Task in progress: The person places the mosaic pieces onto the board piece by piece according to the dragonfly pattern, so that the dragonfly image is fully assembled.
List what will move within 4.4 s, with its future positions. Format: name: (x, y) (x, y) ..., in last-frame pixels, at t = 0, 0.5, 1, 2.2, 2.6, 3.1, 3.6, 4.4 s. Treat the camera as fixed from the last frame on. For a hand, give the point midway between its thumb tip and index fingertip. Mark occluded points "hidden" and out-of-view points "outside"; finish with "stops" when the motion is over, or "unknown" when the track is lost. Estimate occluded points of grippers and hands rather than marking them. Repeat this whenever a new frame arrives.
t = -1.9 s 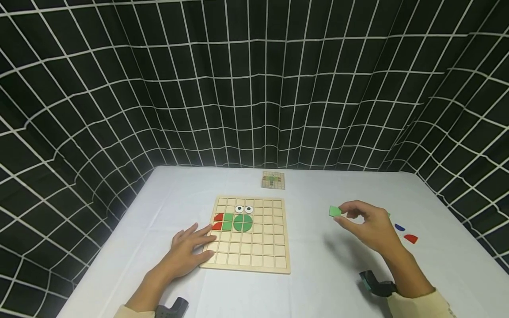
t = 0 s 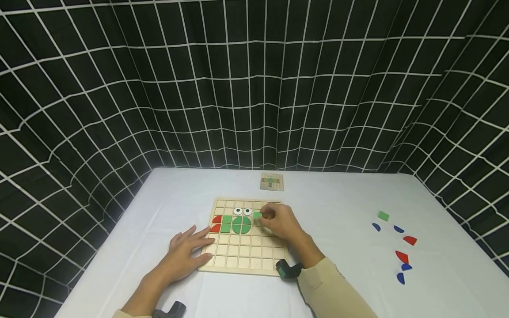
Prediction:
right hand: (264, 217) (263, 220) (264, 216) (363, 190) (385, 193) (393, 204) (392, 217) (396, 220)

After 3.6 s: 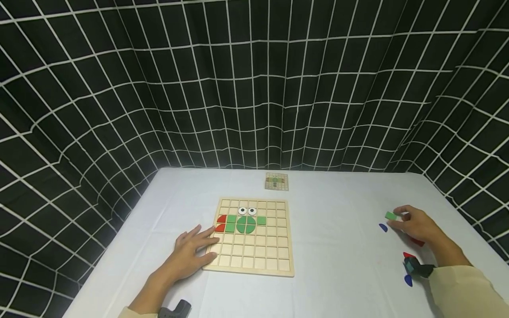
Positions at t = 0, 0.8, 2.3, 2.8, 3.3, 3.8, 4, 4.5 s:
green square tile: (391, 216) (394, 217) (355, 204) (326, 207) (293, 212) (273, 214) (268, 216) (261, 226)
right hand: (399, 218) (404, 220) (365, 208) (336, 211) (303, 216) (281, 217) (276, 219) (269, 228)

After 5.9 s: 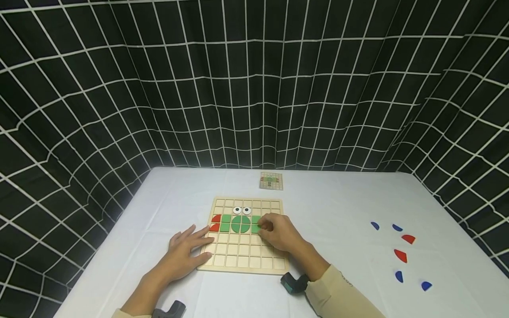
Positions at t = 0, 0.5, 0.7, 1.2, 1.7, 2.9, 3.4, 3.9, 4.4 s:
right hand: (264, 229) (274, 215) (288, 210) (352, 206) (408, 209) (414, 240) (412, 245) (406, 240) (407, 242)

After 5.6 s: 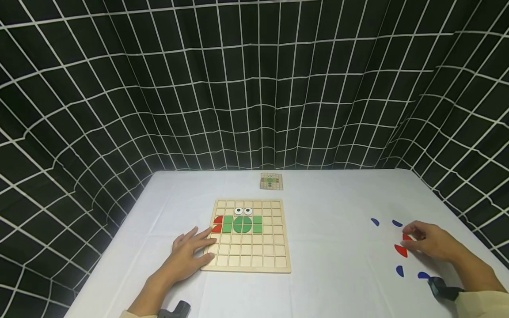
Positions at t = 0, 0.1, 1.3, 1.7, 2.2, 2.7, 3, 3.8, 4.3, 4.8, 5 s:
red quarter-circle tile: (406, 237) (406, 237) (383, 210) (356, 205) (323, 199) (294, 196) (281, 196) (271, 208) (269, 216) stops
right hand: (406, 240) (407, 240) (381, 209) (355, 205) (322, 199) (294, 195) (281, 196) (272, 209) (269, 218) stops

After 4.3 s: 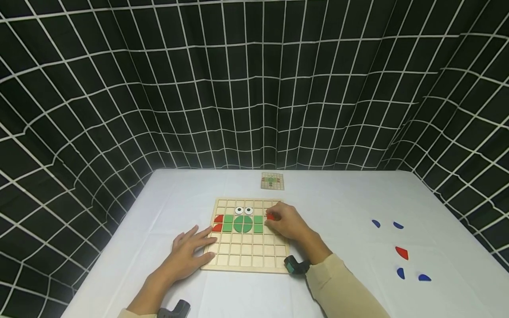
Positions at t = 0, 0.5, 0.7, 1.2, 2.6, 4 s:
right hand: (270, 218) (272, 220) (273, 220) (274, 216) (381, 205) (409, 245)

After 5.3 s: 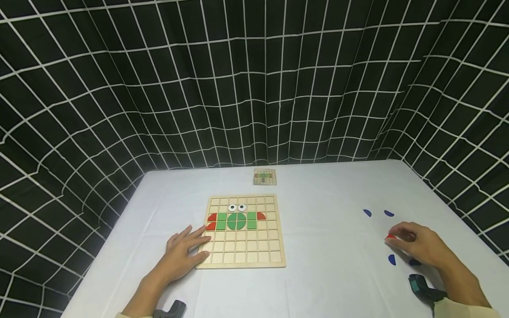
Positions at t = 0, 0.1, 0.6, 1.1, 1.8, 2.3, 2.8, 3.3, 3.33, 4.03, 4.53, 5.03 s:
red quarter-circle tile: (391, 237) (391, 238) (391, 238) (391, 238) (394, 236) (397, 234) (397, 228) (389, 217) (389, 217) (354, 204) (319, 197) (291, 193)
right hand: (394, 238) (394, 240) (392, 242) (391, 241) (395, 238) (398, 238) (396, 229) (387, 217) (386, 216) (352, 204) (318, 197) (291, 194)

